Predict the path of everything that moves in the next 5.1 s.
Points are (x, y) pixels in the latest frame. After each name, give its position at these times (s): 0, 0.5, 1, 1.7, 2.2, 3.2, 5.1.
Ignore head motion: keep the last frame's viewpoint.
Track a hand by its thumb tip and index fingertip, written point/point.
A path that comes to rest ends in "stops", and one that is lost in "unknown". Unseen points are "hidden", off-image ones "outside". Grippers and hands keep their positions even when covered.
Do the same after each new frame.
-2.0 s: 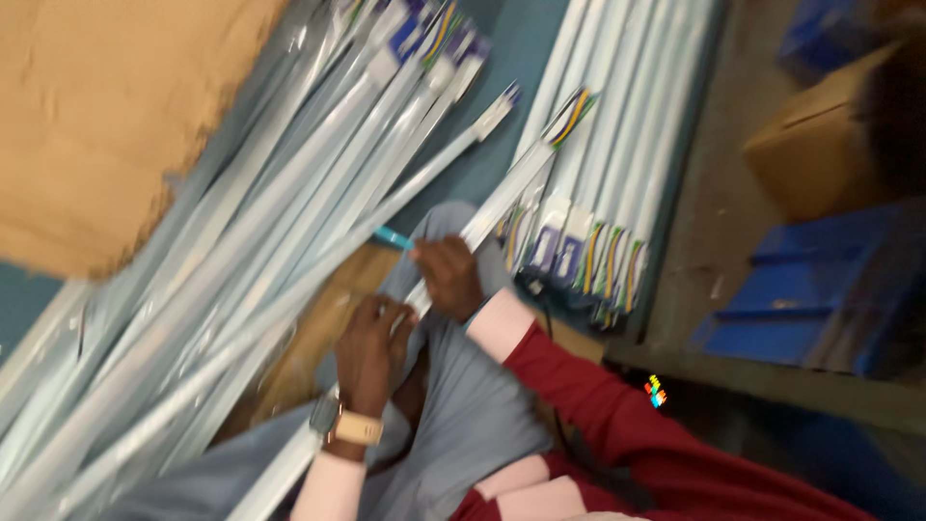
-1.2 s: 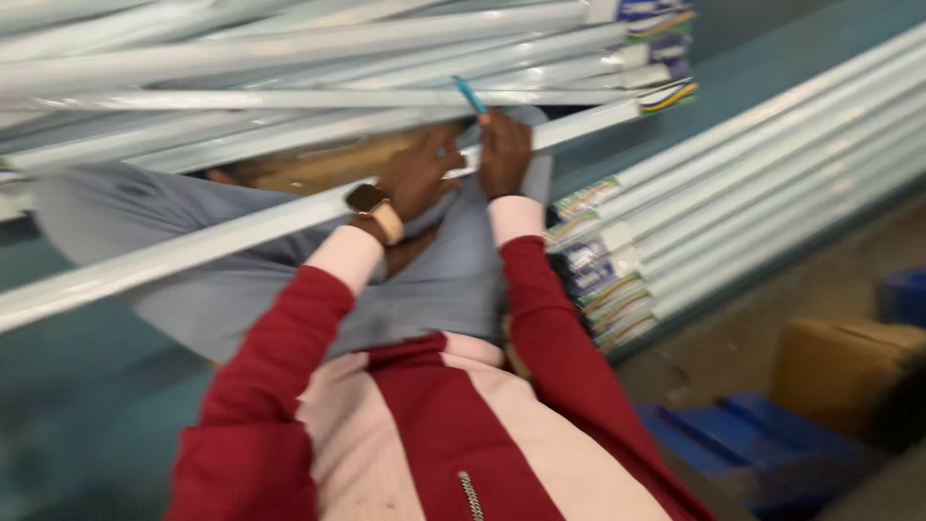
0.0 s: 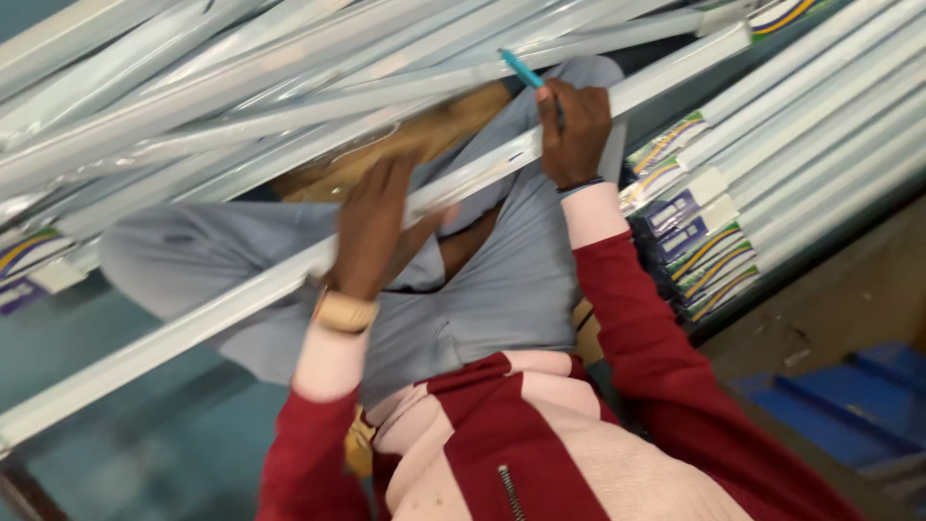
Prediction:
blue utility cutter: (522, 69) outside (706, 23) (570, 93) (568, 91) (567, 99) (609, 33)
plastic-wrapped white tube light: (417, 205) (728, 158) outside (348, 71) (340, 25) hidden hidden
plastic-wrapped white tube light: hidden hidden hidden hidden hidden (396, 77) (294, 4)
plastic-wrapped white tube light: hidden hidden hidden hidden hidden (353, 64) (148, 20)
left hand: (444, 214)/(413, 154) (335, 354)/(317, 317) (123, 162)/(96, 162) (329, 181)/(303, 120) (236, 124)/(186, 78) (326, 185)/(324, 96) outside
right hand: (539, 92)/(542, 89) outside/(912, 69) (721, 59)/(681, 40) (587, 111)/(585, 115) (585, 115)/(582, 123) (580, 121)/(581, 124) (635, 42)/(581, 51)

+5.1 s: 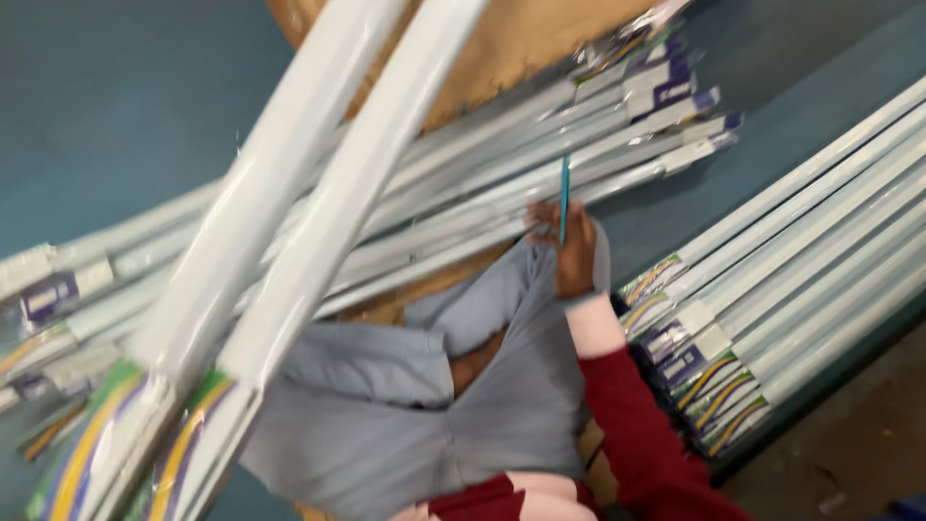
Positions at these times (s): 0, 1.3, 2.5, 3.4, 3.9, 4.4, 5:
blue utility cutter: (564, 198) (521, 383) (515, 375) (491, 363) (490, 360) (531, 337) (518, 361)
plastic-wrapped white tube light: (354, 181) (465, 366) stops
plastic-wrapped white tube light: (268, 188) (420, 338) stops
left hand: (65, 383)/(20, 364) (468, 375)/(458, 354) stops
right hand: (581, 204)/(548, 209) (520, 390)/(525, 387) (515, 378)/(519, 364) (503, 371)/(499, 357) (503, 368)/(501, 354) (538, 345)/(538, 328) (522, 367)/(522, 352)

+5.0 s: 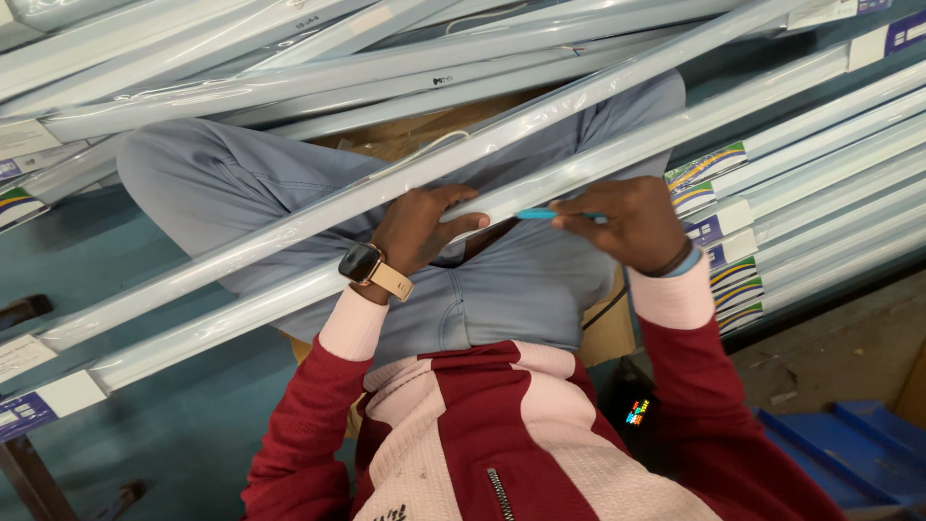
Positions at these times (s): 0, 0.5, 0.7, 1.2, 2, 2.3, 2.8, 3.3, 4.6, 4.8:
blue utility cutter: (550, 216) (617, 141) (596, 123) (591, 122) (594, 115) (602, 124) (605, 201) (607, 230) (651, 126) (638, 109)
plastic-wrapped white tube light: (480, 210) (491, 200) (497, 194) (510, 202) (473, 216) (482, 212) (473, 210) (466, 224) (492, 213) (496, 204)
left hand: (487, 221)/(472, 198) (530, 216)/(535, 193) (529, 205)/(528, 198) (554, 173)/(553, 162) (568, 196)/(573, 179) (483, 238)/(474, 191) (455, 231)/(466, 218) (458, 247)/(446, 209) (588, 189)/(575, 170) (569, 171)/(566, 174)
right hand: (553, 224)/(557, 206) (604, 151)/(614, 130) (583, 127)/(600, 112) (581, 123)/(595, 116) (585, 122)/(599, 118) (590, 132)/(596, 127) (600, 220)/(591, 201) (593, 229)/(603, 210) (645, 126)/(655, 117) (630, 108)/(642, 102)

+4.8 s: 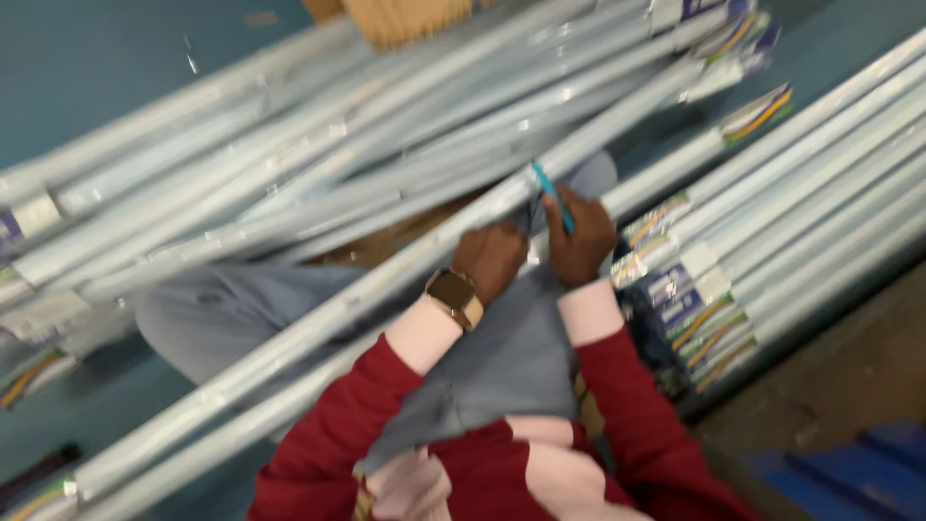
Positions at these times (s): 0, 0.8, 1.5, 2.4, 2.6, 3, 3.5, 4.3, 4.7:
blue utility cutter: (551, 195) (552, 185) (554, 183) (548, 190) (543, 192) (678, 198) (496, 243) (430, 320) (421, 309)
plastic-wrapped white tube light: (463, 289) (479, 283) (480, 284) (453, 306) (446, 308) (304, 151) (287, 125) hidden hidden
plastic-wrapped white tube light: (412, 258) (412, 258) (412, 258) (412, 258) (412, 258) (412, 258) (399, 267) (407, 295) (405, 294)
left hand: (516, 250)/(515, 253) (527, 258)/(513, 246) (519, 237)/(516, 240) (501, 295)/(504, 280) (447, 338)/(438, 284) (271, 212)/(220, 134) (372, 297)/(371, 258) (378, 303)/(379, 288) (409, 316)/(394, 278)
right hand: (545, 196)/(554, 189) (546, 189)/(557, 182) (549, 186)/(562, 181) (540, 191)/(552, 185) (536, 192)/(551, 191) (656, 239)/(635, 198) (503, 264)/(492, 263) (447, 339)/(442, 316) (433, 332)/(432, 307)

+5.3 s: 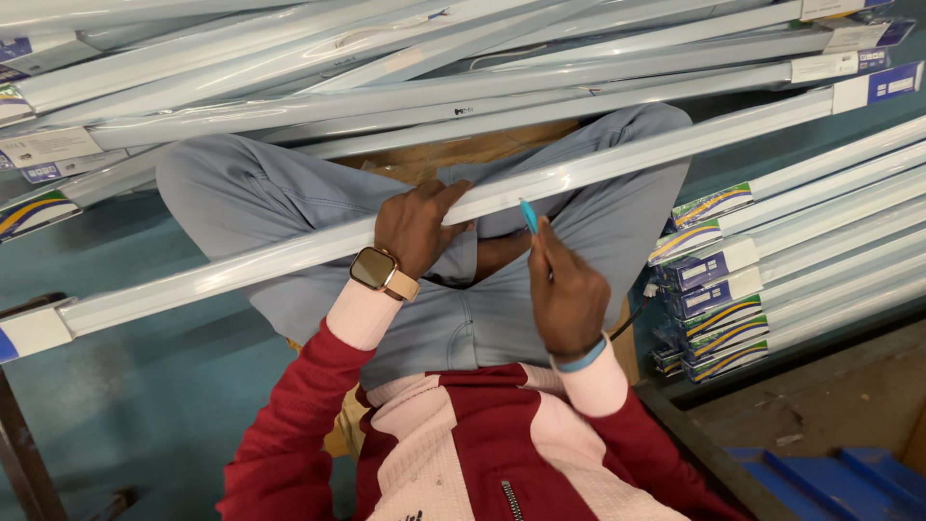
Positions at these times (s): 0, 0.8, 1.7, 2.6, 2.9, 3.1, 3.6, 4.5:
blue utility cutter: (530, 219) (510, 216) (533, 204) (514, 220) (556, 212) (561, 206) (569, 131) (572, 203)
plastic-wrapped white tube light: (467, 204) (462, 204) (463, 204) (464, 203) (463, 204) (463, 204) (467, 202) (452, 225)
left hand: (469, 223)/(467, 183) (470, 225)/(468, 181) (470, 223)/(468, 183) (469, 222)/(467, 182) (471, 223)/(469, 181) (492, 228)/(492, 184) (489, 209)/(492, 189) (445, 245)/(425, 226)
right hand: (535, 244)/(543, 220) (508, 220)/(509, 202) (535, 209)/(535, 193) (517, 226)/(517, 211) (555, 216)/(559, 201) (566, 213)/(568, 196) (561, 133)/(570, 124) (581, 223)/(567, 230)

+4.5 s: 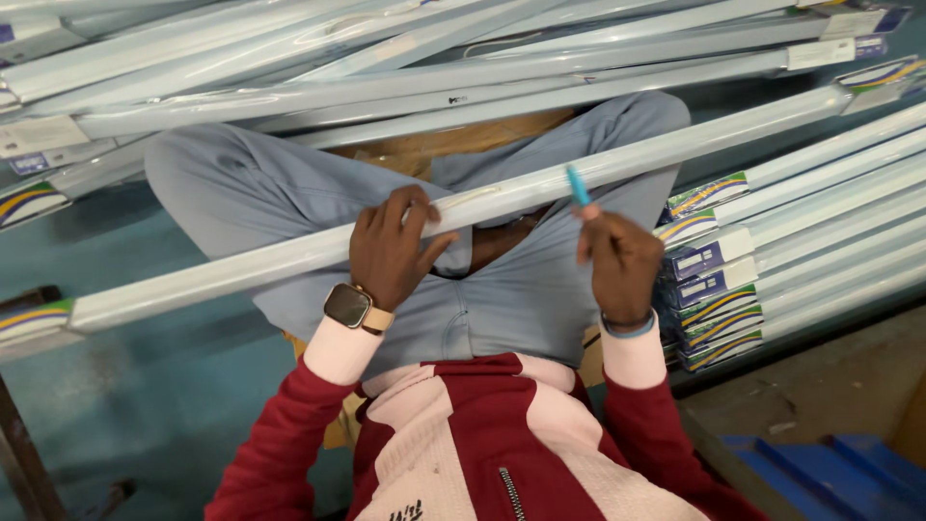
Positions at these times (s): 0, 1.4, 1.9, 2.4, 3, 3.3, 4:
blue utility cutter: (579, 188) (535, 178) (512, 132) stops
plastic-wrapped white tube light: (456, 210) (491, 206) (502, 202) stops
left hand: (448, 229)/(428, 209) (467, 227)/(465, 214) (467, 205)/(459, 199) (443, 221)/(469, 206) (453, 229)/(463, 216) (450, 228)/(457, 217) (477, 214)/(468, 196)
right hand: (588, 209)/(573, 216) (528, 178)/(539, 162) (511, 146)/(525, 127) stops

